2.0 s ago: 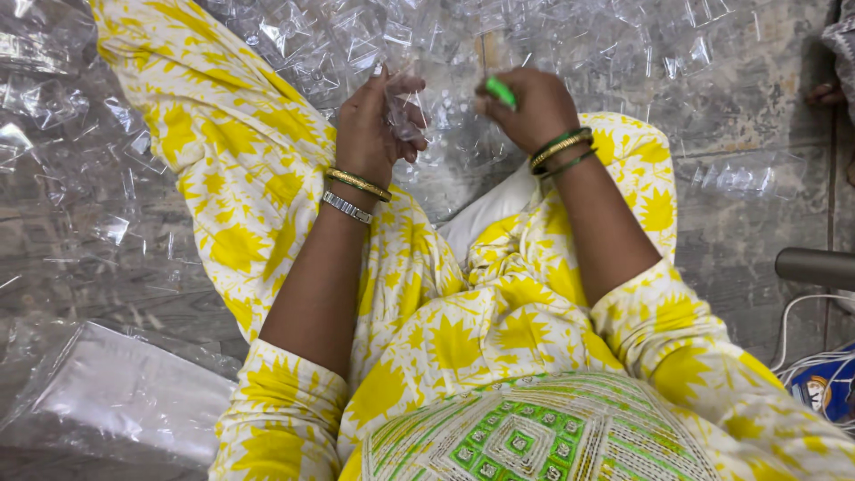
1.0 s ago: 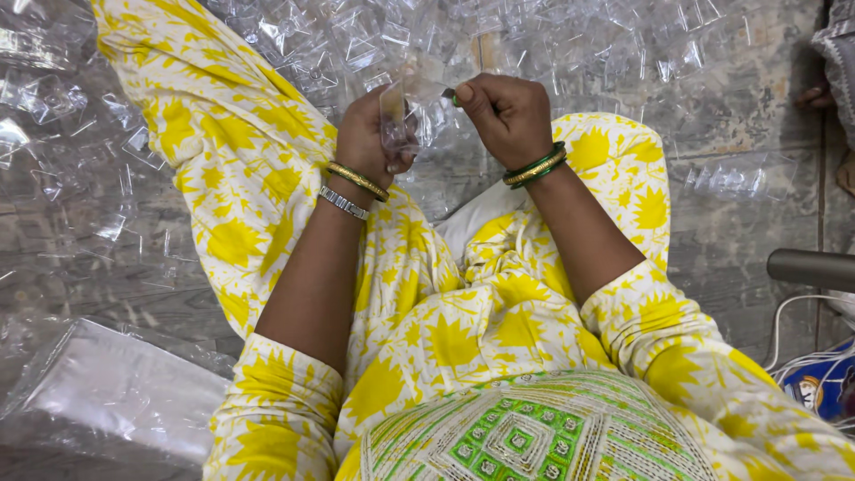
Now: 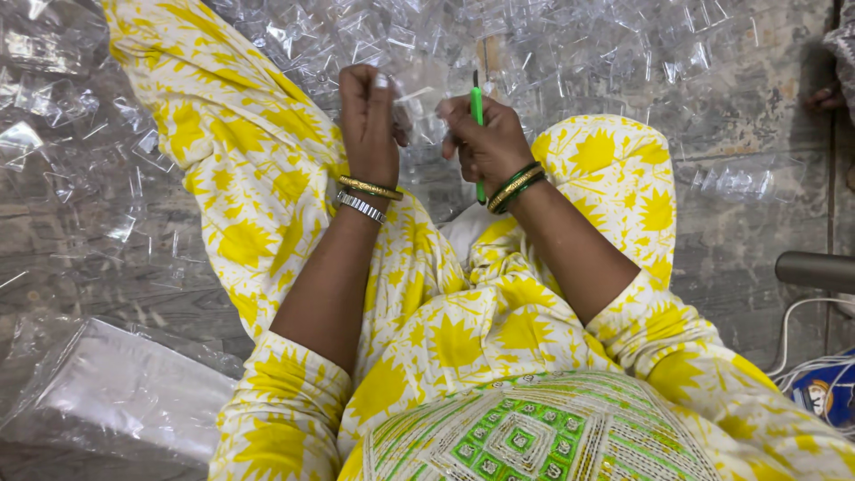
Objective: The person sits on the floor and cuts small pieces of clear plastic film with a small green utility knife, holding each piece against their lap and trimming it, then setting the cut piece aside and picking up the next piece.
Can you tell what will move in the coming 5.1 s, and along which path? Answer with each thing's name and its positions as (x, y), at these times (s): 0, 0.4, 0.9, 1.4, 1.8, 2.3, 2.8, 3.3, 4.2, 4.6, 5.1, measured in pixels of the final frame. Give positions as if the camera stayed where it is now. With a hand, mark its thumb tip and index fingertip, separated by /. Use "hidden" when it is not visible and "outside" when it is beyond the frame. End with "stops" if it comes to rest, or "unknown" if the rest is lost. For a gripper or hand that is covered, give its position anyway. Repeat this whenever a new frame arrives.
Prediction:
green utility knife: (478, 131) (483, 106) (425, 125) (490, 96) (492, 113) (499, 110) (545, 84) (506, 134) (489, 122) (476, 143) (465, 115)
small clear plastic box: (417, 112) (424, 108) (385, 116) (416, 100) (415, 97) (425, 99) hidden hidden hidden hidden hidden
small clear plastic box: hidden hidden hidden hidden hidden hidden hidden hidden (409, 108) (418, 134) (414, 131)
left hand: (382, 83)/(379, 83) (388, 82)/(397, 99) (345, 83)/(353, 92) (366, 82)/(380, 80) (418, 108)/(398, 83) (394, 99)/(406, 86) (401, 84)/(409, 91) (377, 83)/(378, 88) (365, 78)/(375, 86) (390, 78)/(431, 111) (391, 73)/(424, 106)
right hand: (458, 103)/(449, 114) (455, 102)/(456, 87) (431, 118)/(428, 146) (450, 98)/(460, 98) (459, 101)/(464, 101) (468, 93)/(471, 102) (517, 110)/(528, 101) (515, 138)/(510, 134) (461, 105)/(450, 104) (440, 144)/(435, 130) (472, 97)/(474, 114)

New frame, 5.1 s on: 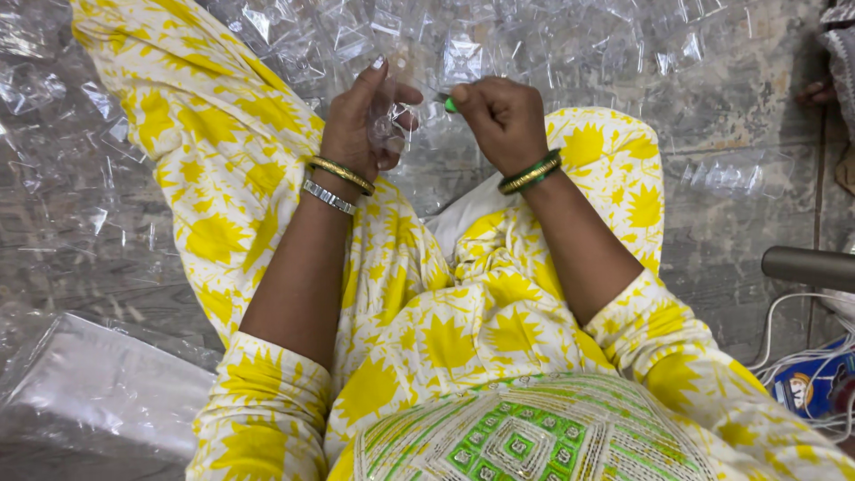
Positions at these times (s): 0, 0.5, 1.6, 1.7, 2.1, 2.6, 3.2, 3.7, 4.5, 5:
green utility knife: (452, 104) (423, 121) outside outside (538, 37) (523, 31) (525, 50) outside (543, 71) (394, 99)
small clear plastic box: (398, 120) (371, 102) hidden hidden hidden hidden hidden hidden hidden hidden
small clear plastic box: hidden hidden hidden hidden (487, 24) (469, 27) (465, 32) outside hidden hidden
left hand: (373, 59)/(410, 94) (320, 60)/(374, 75) (369, 72)/(377, 74) (338, 63)/(345, 58) outside outside outside outside (250, 103)/(249, 82) (296, 127)/(281, 99)
right hand: (458, 86)/(460, 104) (428, 109)/(436, 125) unknown

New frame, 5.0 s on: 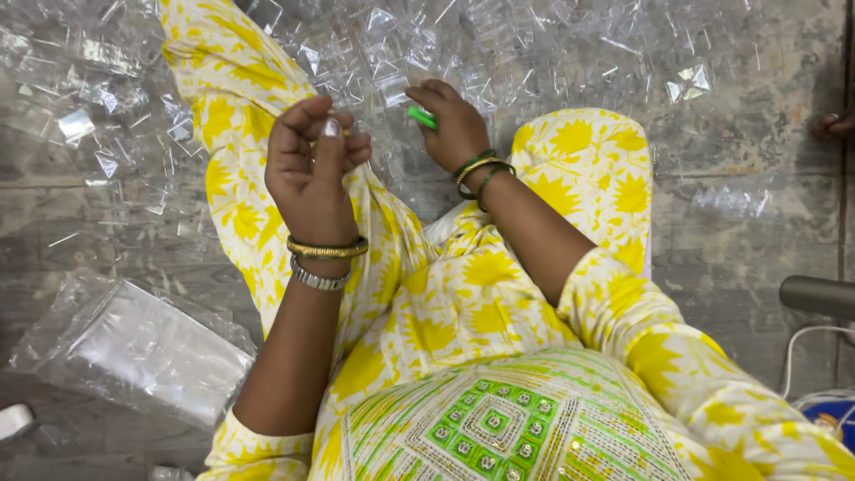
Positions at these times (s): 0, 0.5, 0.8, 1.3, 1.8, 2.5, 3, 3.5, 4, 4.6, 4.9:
green utility knife: (423, 118) (423, 116) (477, 112) (443, 117) (423, 128) (460, 142) (445, 135) (436, 109) (413, 141) (449, 162) (507, 106)
small clear plastic box: (398, 96) (394, 102) (414, 120) (401, 127) (385, 125) (399, 112) (407, 144) (399, 125) (370, 129) hidden hidden
left hand: (337, 132)/(327, 109) (364, 92)/(350, 76) (377, 85)/(391, 87) (378, 95)/(393, 116) (354, 91)/(367, 115) (355, 92)/(365, 102) (388, 123)/(390, 142) (348, 95)/(358, 121) (323, 91)/(339, 119) (364, 107)/(349, 87) (370, 112)/(350, 92)
right hand: (425, 123)/(412, 93) (418, 117)/(414, 103) (438, 123)/(439, 113) (447, 106)/(448, 109) (425, 124)/(437, 136) (447, 105)/(434, 134) (418, 141)/(414, 136) (440, 104)/(433, 127) (416, 129)/(421, 159) (427, 131)/(422, 156) (468, 93)/(473, 101)

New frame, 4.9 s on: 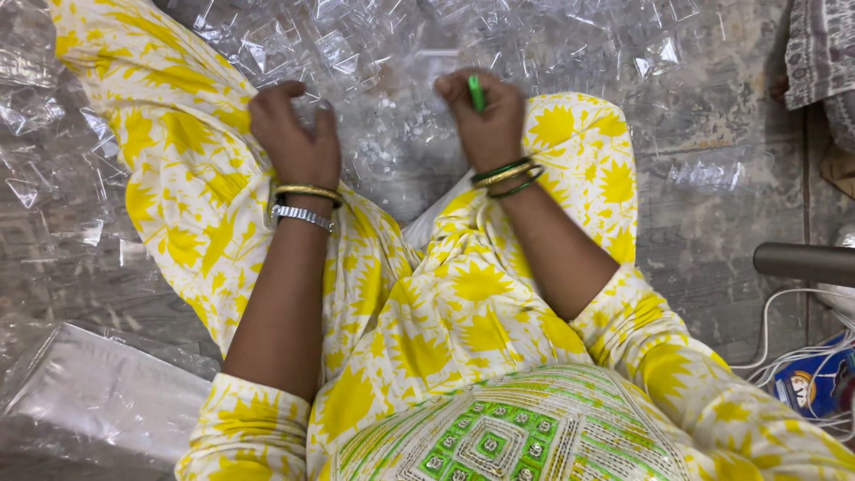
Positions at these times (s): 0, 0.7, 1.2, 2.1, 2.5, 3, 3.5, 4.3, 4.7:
green utility knife: (477, 94) (456, 119) (415, 104) (424, 128) (471, 94) (462, 77) (460, 96) (413, 102) hidden
small clear plastic box: (421, 83) (379, 118) (357, 115) (364, 107) hidden hidden hidden hidden hidden
small clear plastic box: hidden hidden hidden hidden hidden hidden (391, 90) (372, 123) (343, 120)
left hand: (327, 109)/(302, 88) (339, 93)/(375, 108) (322, 89)/(345, 92) (319, 101)/(333, 84) (336, 106)/(323, 101) (359, 175)/(350, 163) (350, 91)/(346, 102) (340, 105)/(366, 115) (293, 91)/(325, 107)
right hand: (434, 82)/(440, 89) (410, 137)/(411, 123) (418, 97)/(422, 110) (390, 130)/(396, 98) (435, 80)/(433, 86) (448, 78)/(459, 84) (427, 97)/(426, 78) (414, 96)/(422, 110) (390, 137)/(394, 158)

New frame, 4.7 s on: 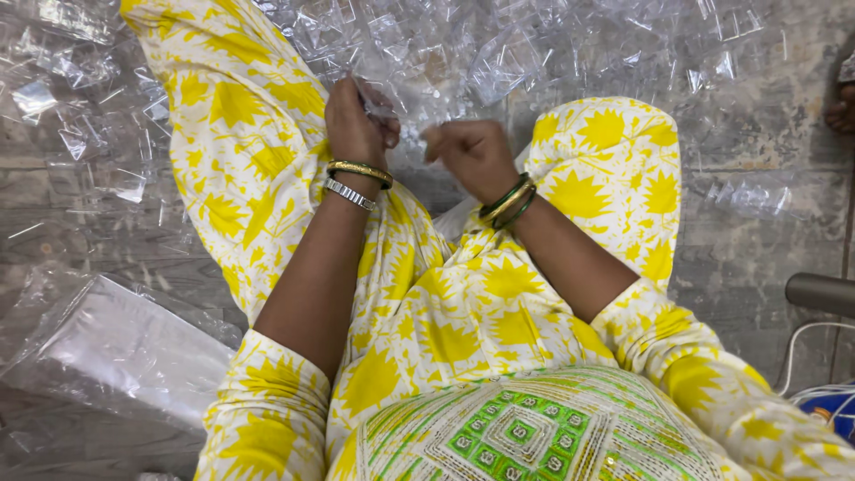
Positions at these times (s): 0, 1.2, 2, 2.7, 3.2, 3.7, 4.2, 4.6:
green utility knife: hidden (457, 116) (435, 131) (437, 118) (444, 115) (430, 128) (506, 105) (514, 83)
small clear plastic box: (385, 107) (407, 101) (397, 97) (394, 95) (397, 93) (398, 94) hidden hidden
left hand: (340, 73)/(369, 92) (380, 70)/(380, 67) (411, 84)/(385, 65) (383, 77)/(371, 68) (357, 74)/(380, 67) (362, 71)/(383, 74) (408, 95)/(383, 67) (394, 134)/(360, 81)
right hand: (435, 129)/(435, 150) (427, 139)/(459, 123) (400, 148)/(448, 145) (401, 135)/(444, 135) (402, 128)/(447, 127) (397, 130)/(432, 132) (483, 94)/(490, 88) (494, 81)/(511, 52)

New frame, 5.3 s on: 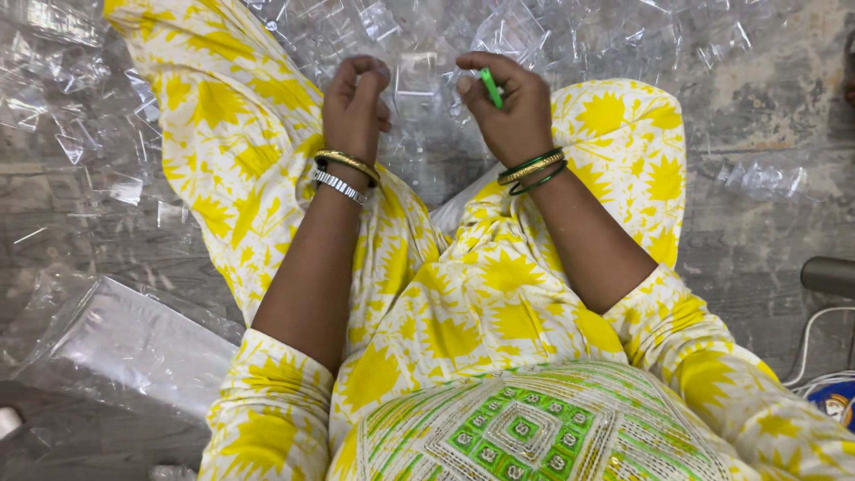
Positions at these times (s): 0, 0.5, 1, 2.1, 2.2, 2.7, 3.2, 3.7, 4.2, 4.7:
green utility knife: (492, 88) (474, 97) (459, 116) (409, 147) (412, 145) (440, 93) (466, 100) (466, 101) (406, 111) (435, 86)
small clear plastic box: (419, 83) (405, 97) (388, 102) hidden hidden hidden hidden hidden hidden hidden
small clear plastic box: hidden hidden hidden hidden hidden (425, 65) (396, 103) (380, 101) (367, 109) (402, 112)
left hand: (383, 73)/(381, 66) (363, 71)/(387, 82) (335, 71)/(351, 77) outside outside (298, 75)/(278, 57) (354, 69)/(366, 73) (313, 57)/(366, 83) (290, 74)/(347, 81) (342, 64)/(401, 112)
right hand: (457, 82)/(459, 63) (430, 124)/(439, 72) (422, 153)/(434, 95) (409, 173)/(403, 141) (411, 170)/(406, 138) (427, 109)/(430, 75) (429, 92)/(426, 107) (434, 106)/(431, 95) (410, 109)/(422, 134) (438, 75)/(447, 101)

